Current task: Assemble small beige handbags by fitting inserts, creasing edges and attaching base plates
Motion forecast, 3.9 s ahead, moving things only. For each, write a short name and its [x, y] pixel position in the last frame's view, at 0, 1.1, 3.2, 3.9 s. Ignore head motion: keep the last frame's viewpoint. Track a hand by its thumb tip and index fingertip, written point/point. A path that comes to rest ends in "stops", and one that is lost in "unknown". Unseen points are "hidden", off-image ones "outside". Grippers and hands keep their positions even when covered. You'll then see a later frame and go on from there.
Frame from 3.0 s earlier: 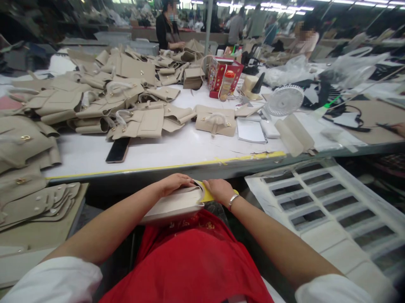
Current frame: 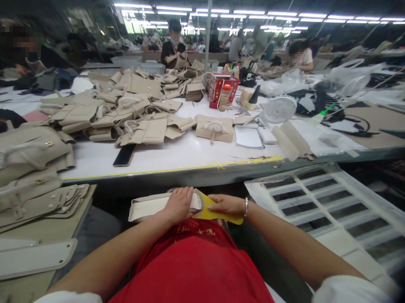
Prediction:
yellow forked creasing tool: [214, 210] [203, 212] [206, 171] [152, 188]
left hand: [197, 210]/[194, 188] [202, 200]/[194, 179] [184, 200]/[188, 191] [116, 199]/[137, 195]
right hand: [209, 208]/[207, 207] [199, 205]/[199, 208] [195, 170]/[195, 176] [151, 192]/[157, 184]

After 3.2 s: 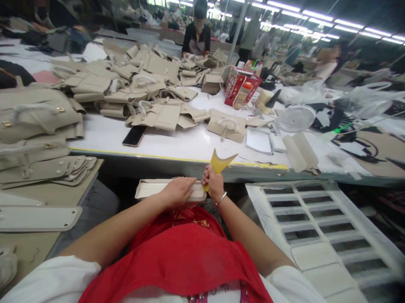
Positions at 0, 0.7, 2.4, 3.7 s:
small beige handbag: [168, 191] [171, 191] [175, 185] [164, 187]
yellow forked creasing tool: [218, 166] [161, 173] [154, 175] [166, 202]
left hand: [192, 189]/[196, 182] [126, 177]/[145, 177] [136, 177]/[142, 175] [129, 177]/[143, 178]
right hand: [209, 163]/[206, 169] [160, 177]/[167, 170] [137, 173]/[148, 177] [162, 198]/[166, 204]

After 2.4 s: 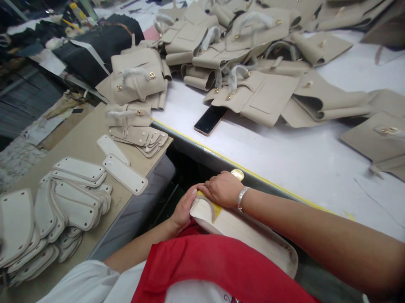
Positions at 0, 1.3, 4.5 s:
small beige handbag: [244, 236] [227, 235] [236, 233]
yellow forked creasing tool: [218, 198] [226, 274] hidden
left hand: [196, 190]/[203, 185] [189, 195]/[205, 197] [198, 203]/[203, 190]
right hand: [200, 188]/[210, 191] [222, 271]/[223, 269] unknown

